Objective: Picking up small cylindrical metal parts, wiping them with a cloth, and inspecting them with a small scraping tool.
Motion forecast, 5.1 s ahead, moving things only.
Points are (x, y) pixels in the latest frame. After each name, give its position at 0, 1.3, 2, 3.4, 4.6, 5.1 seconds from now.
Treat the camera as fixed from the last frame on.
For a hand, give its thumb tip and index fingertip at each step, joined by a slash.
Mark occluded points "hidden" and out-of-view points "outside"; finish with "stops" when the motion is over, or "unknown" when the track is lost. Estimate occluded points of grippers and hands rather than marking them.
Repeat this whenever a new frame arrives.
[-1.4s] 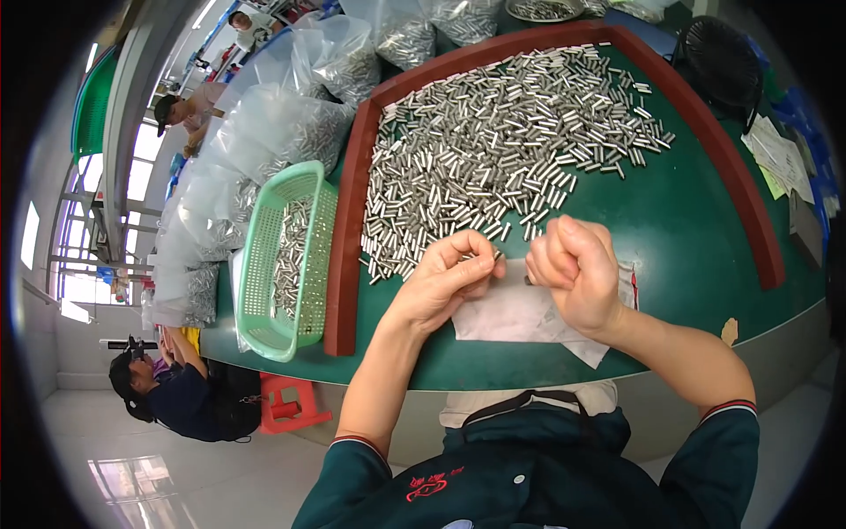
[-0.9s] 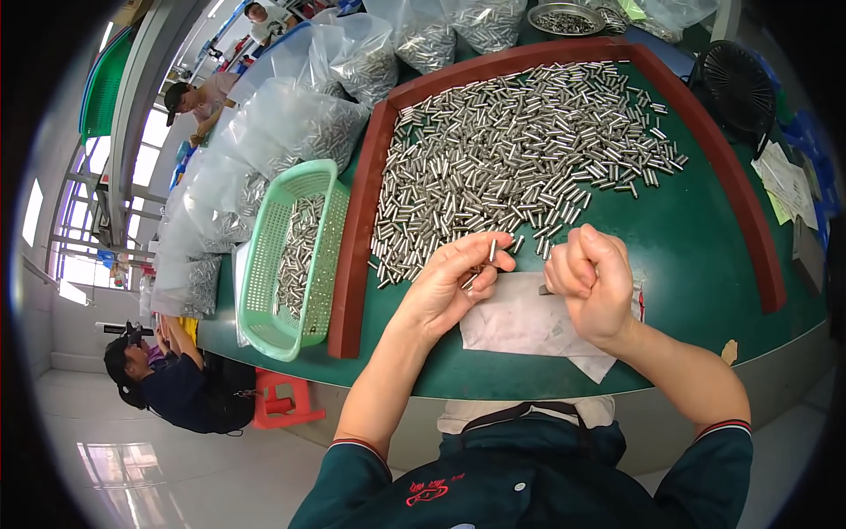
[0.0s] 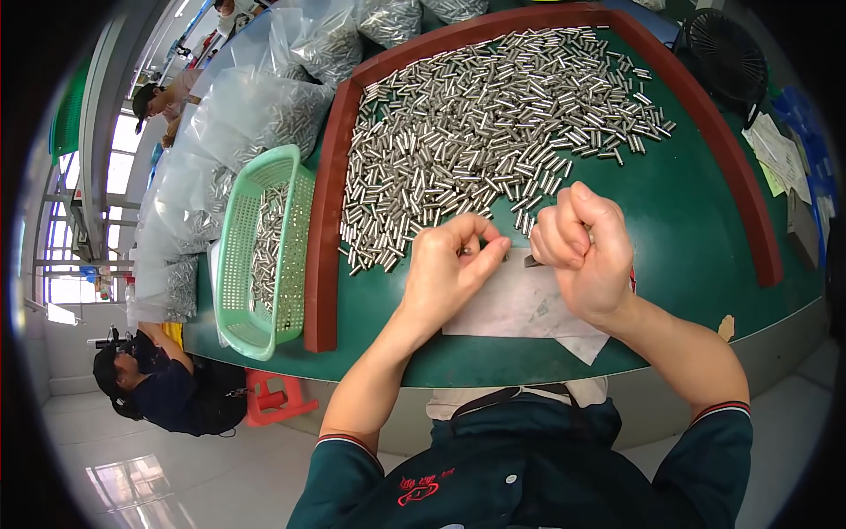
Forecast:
handful of small metal cylinders: (464, 251) (469, 276) (473, 276) hidden hidden hidden
small metal cylinder: (504, 254) (505, 273) (506, 272) hidden hidden hidden
small metal cylinder: hidden hidden hidden (484, 220) (507, 271) (506, 271)
left hand: (495, 246)/(483, 245) (494, 278)/(484, 275) (495, 279)/(483, 277) (479, 232)/(470, 228) (490, 277)/(483, 274) (493, 278)/(483, 276)
right hand: (574, 187)/(584, 247) (568, 197)/(577, 258) (554, 219)/(564, 277) (560, 201)/(574, 258) (571, 199)/(577, 260) (571, 200)/(577, 261)

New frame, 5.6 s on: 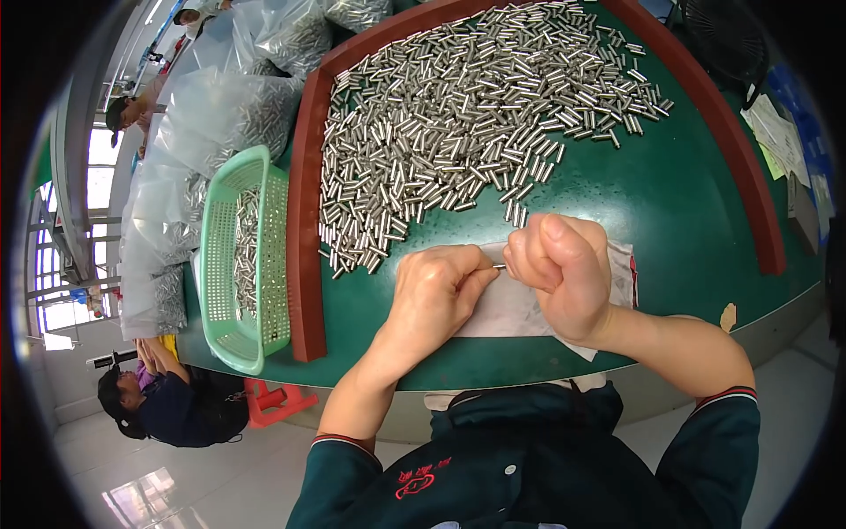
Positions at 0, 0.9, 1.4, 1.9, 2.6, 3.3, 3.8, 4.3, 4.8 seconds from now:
handful of small metal cylinders: hidden (420, 248) hidden hidden hidden hidden (416, 271) (417, 245) hidden
small metal cylinder: hidden hidden hidden (490, 273) (494, 272) (495, 271) (443, 228) hidden hidden
left hand: (487, 274)/(475, 274) (420, 210)/(439, 227) (475, 220)/(465, 214) (485, 291)/(478, 271) (477, 278)/(475, 272) (478, 278)/(474, 278) (430, 234)/(436, 233) (414, 211)/(433, 221) (473, 216)/(468, 206)
right hand: (548, 215)/(560, 277) (559, 202)/(574, 261) (556, 202)/(571, 261) (563, 188)/(574, 255) (560, 191)/(571, 257) (538, 221)/(554, 282) (556, 208)/(571, 265) (558, 196)/(572, 257) unknown

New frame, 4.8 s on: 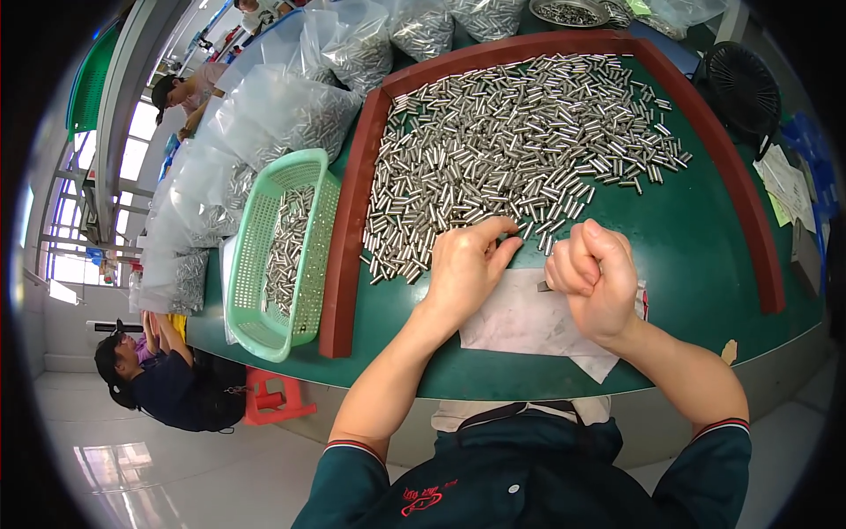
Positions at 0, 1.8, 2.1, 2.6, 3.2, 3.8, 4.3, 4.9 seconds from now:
handful of small metal cylinders: hidden hidden hidden hidden (472, 264) (466, 273) (468, 277) (488, 274)
small metal cylinder: hidden (523, 286) (522, 286) (523, 288) (507, 265) (493, 244) (497, 243) (529, 269)
left hand: (509, 243)/(505, 233) (505, 289)/(504, 283) (505, 290)/(504, 286) (505, 294)/(503, 291) (498, 272)/(493, 271) (482, 244)/(492, 246) (485, 245)/(496, 247) (519, 268)/(521, 273)

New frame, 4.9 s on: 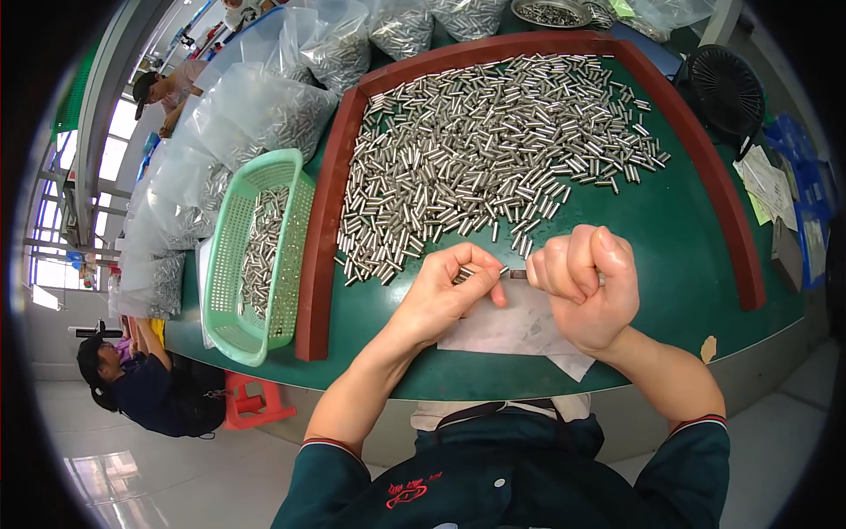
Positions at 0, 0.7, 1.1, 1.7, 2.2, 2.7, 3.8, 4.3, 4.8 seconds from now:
small dark scraping tool: (518, 275) (515, 278) (523, 278) (536, 268) (548, 267) (552, 250) hidden (553, 266) (551, 267)
handful of small metal cylinders: (463, 275) (460, 270) (460, 290) (459, 292) (458, 293) (460, 293) (457, 288) (452, 282) (438, 267)
small metal cylinder: (504, 270) (497, 269) (491, 267) (491, 267) (489, 266) (492, 266) (484, 260) (469, 248) hidden
left hand: (494, 268)/(495, 273) (485, 267)/(490, 267) (480, 264)/(487, 264) (478, 265)/(487, 265) (478, 263)/(488, 265) (479, 265)/(489, 264) (475, 254)/(485, 265) (459, 242)/(476, 259) (430, 227)/(455, 244)
right hand: (593, 231)/(592, 290) (582, 233)/(582, 290) (597, 205)/(598, 263) (569, 180)/(590, 232) (578, 178)/(588, 217) (599, 167)/(588, 204) unknown

